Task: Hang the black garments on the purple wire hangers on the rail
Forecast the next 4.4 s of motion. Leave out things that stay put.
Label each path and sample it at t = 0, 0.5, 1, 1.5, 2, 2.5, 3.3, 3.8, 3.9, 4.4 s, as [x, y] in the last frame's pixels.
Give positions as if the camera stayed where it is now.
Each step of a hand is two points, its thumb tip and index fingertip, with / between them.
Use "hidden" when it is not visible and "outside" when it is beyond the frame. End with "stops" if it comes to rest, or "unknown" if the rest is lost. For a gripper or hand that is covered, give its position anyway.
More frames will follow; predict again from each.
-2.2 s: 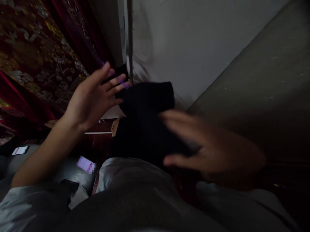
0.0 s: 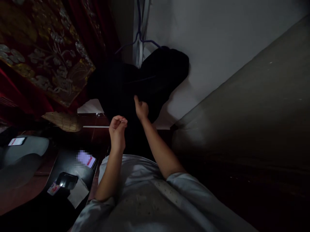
black garment: [133, 93] [143, 94] [141, 94] [130, 93] [143, 99] [143, 97] [136, 127] [151, 130] [150, 126] [154, 123]
left hand: [128, 121]/[124, 119] [138, 123]/[137, 125] [134, 123]/[136, 125] [133, 122]/[134, 123] [148, 65]/[145, 69] [98, 106]/[104, 109] [134, 109]/[147, 119] [118, 126]/[113, 127] [113, 123]/[107, 123] [118, 131]/[116, 136]
right hand: [134, 98]/[135, 108] [137, 119]/[140, 127] [136, 122]/[136, 125] [152, 45]/[143, 70] [141, 71]/[144, 81] [145, 113]/[146, 119] [139, 129]/[141, 132] [176, 113]/[181, 114] [179, 105]/[186, 105] [179, 74]/[179, 69]

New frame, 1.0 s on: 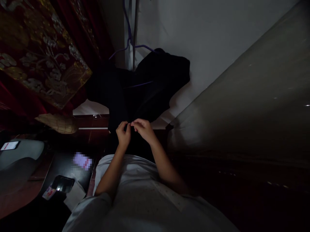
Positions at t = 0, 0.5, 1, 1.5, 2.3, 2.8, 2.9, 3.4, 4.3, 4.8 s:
black garment: [135, 95] [123, 95] [133, 100] [136, 98] [128, 127] [142, 130] [141, 125] [146, 123] [131, 116] [143, 102]
purple wire hanger: [131, 55] [131, 55] [131, 55] [131, 55] [131, 55] [131, 55] [131, 55] [131, 55] [137, 61] [127, 53]
left hand: [129, 123]/[130, 125] [128, 123]/[129, 123] [135, 69]/[133, 72] [92, 108]/[98, 111] [126, 110]/[139, 119] [112, 127]/[107, 127] [107, 124]/[101, 124] [111, 131]/[109, 136] [104, 76]/[102, 66] [97, 61]/[93, 68]
right hand: [130, 123]/[131, 126] [139, 51]/[133, 73] [131, 74]/[135, 84] [138, 114]/[139, 119] [131, 129]/[133, 132] [162, 112]/[167, 113] [164, 105]/[171, 106] [168, 77]/[166, 72] [158, 85]/[158, 85] unknown

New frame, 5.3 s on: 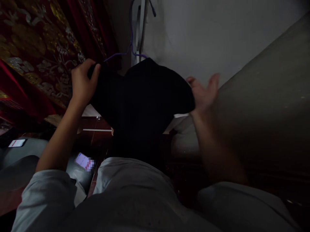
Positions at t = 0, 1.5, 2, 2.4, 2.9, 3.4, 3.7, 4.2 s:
black garment: [140, 103] [119, 148] [137, 95] [133, 93] [132, 97] [128, 101] [131, 101] [133, 101]
purple wire hanger: [131, 58] [123, 115] [163, 48] [154, 53] [139, 62] stops
left hand: [99, 64]/[99, 68] [156, 84]/[149, 87] [109, 115]/[113, 117] [115, 123]/[118, 123] [125, 133]/[121, 130] [119, 136]/[114, 132] [130, 137]/[124, 130] [134, 132]/[135, 133]

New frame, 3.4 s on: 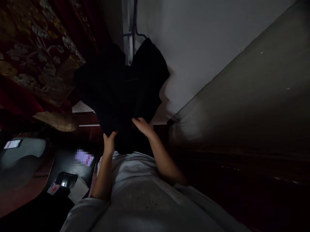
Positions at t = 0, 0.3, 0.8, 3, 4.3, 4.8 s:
black garment: [124, 93] [126, 93] [128, 93] [142, 105] [132, 119] [127, 119]
left hand: [116, 131]/[110, 127] [127, 131]/[121, 124] [131, 126]/[132, 127] [119, 109]/[118, 112] [109, 135]/[110, 130] [103, 133]/[100, 129]
right hand: [131, 119]/[131, 126] [134, 123]/[138, 130] [131, 123]/[132, 129] [170, 104]/[170, 114] [159, 91]/[157, 80] unknown

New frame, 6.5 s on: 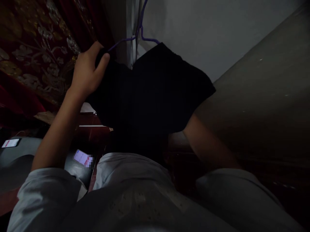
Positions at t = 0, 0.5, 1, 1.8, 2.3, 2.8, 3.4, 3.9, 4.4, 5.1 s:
black garment: [145, 100] [143, 105] [162, 104] [118, 125] [134, 71] [130, 97] [133, 98] [133, 95] [134, 96] [126, 91]
purple wire hanger: [139, 46] [137, 43] [136, 18] [84, 88] [131, 5] [130, 48] stops
left hand: [111, 58]/[109, 58] [111, 54]/[109, 59] [99, 31]/[123, 29] [90, 88]/[77, 60] [127, 104]/[129, 84] [127, 124]/[129, 119] [136, 132]/[137, 126] [133, 130]/[131, 124] [136, 131]/[136, 127] [135, 128]/[135, 129]

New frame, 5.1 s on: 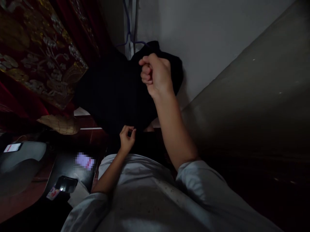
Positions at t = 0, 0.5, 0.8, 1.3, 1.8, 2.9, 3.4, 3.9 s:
black garment: [126, 93] [137, 98] [125, 87] [140, 96] [143, 100] [155, 151] [161, 133] [124, 123]
left hand: [135, 129]/[135, 130] [139, 68]/[140, 66] unknown
right hand: [142, 56]/[141, 67] [137, 66]/[142, 77] [136, 110]/[138, 115] [178, 108]/[173, 109] [153, 110]/[151, 109] [170, 154]/[161, 154] [181, 104]/[185, 103] [136, 87]/[139, 85]

